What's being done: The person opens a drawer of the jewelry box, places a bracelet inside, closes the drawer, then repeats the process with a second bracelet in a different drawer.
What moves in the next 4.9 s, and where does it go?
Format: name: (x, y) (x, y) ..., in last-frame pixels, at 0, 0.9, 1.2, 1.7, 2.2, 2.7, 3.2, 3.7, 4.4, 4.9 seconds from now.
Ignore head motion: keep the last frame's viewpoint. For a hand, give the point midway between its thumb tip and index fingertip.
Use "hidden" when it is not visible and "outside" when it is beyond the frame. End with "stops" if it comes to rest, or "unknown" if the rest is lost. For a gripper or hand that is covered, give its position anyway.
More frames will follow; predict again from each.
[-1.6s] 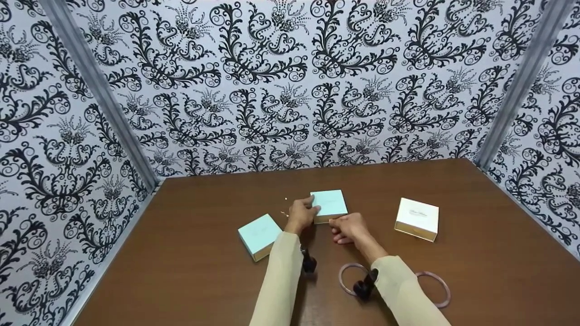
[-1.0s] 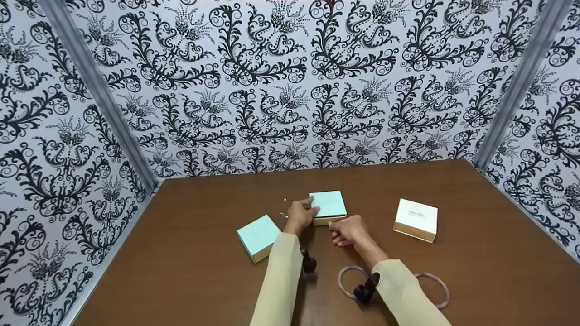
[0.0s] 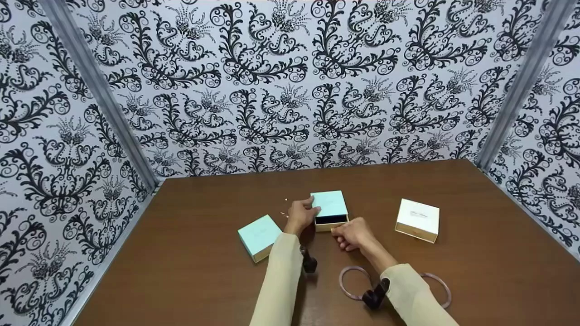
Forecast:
right hand: (334, 236) (338, 243) (338, 245) (339, 247) (338, 249) (340, 252) (339, 253) (340, 252) (341, 256) (350, 259)

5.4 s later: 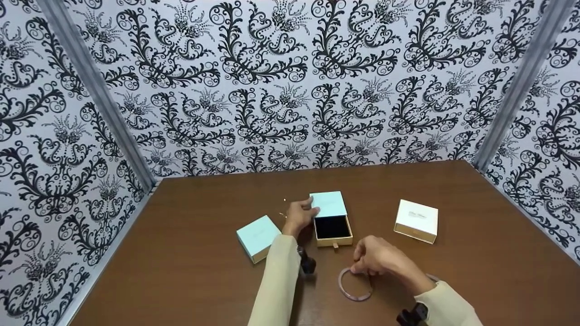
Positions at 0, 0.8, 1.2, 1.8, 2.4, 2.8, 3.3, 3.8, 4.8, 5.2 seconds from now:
lavender bangle bracelet: (355, 283) (356, 283) (356, 283) (351, 275) (346, 260) (342, 248) (339, 239) (336, 229) stops
right hand: (356, 269) (362, 275) (362, 274) (361, 269) (360, 256) (356, 247) (354, 238) (350, 231) (346, 226) (345, 226)

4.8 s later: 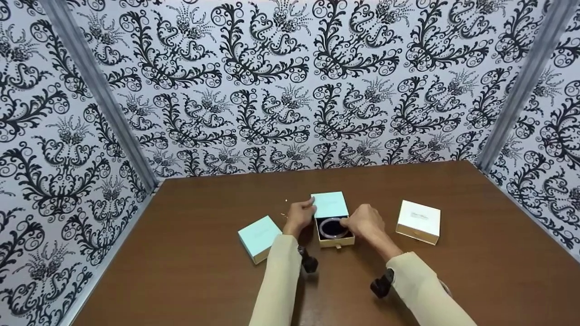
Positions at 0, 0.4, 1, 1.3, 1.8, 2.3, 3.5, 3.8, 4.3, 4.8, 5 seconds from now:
right hand: (348, 227) (346, 227) (346, 228) (345, 227) (345, 228) (344, 228) (345, 247) (341, 250) stops

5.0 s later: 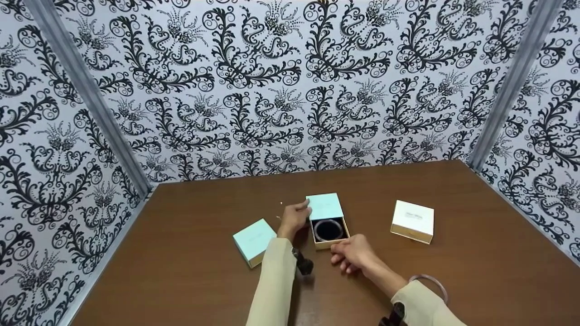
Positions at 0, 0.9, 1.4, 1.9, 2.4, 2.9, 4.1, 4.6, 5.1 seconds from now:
mint jewelry box drawer: (330, 233) (329, 231) (329, 229) (328, 228) (328, 226) (327, 225) stops
right hand: (333, 253) (330, 248) (330, 243) (330, 241) (329, 238) (329, 236) (327, 230) stops

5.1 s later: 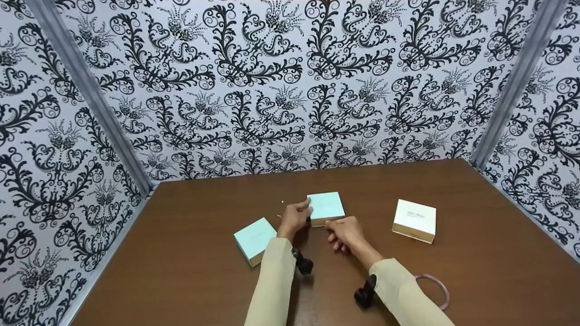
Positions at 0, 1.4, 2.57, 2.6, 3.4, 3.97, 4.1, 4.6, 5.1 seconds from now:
left hand: (312, 205) (314, 202) (380, 219) (381, 219) (405, 237) (412, 237) (411, 237) (415, 241) (415, 242)
right hand: (328, 230) (354, 219) (425, 201) (426, 200) (428, 211) stops

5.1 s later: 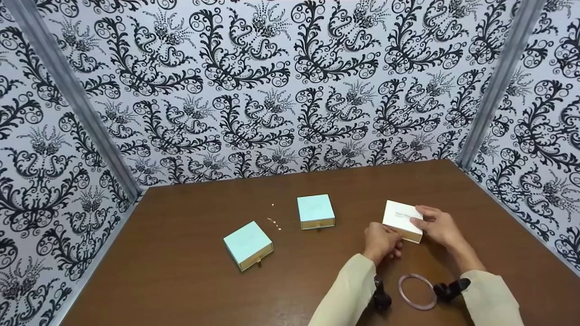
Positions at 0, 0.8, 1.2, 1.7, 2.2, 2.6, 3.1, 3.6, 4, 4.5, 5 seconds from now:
left hand: (403, 242) (403, 244) (402, 247) (402, 251) (402, 253) (402, 255) (403, 259) (402, 261) (402, 263) stops

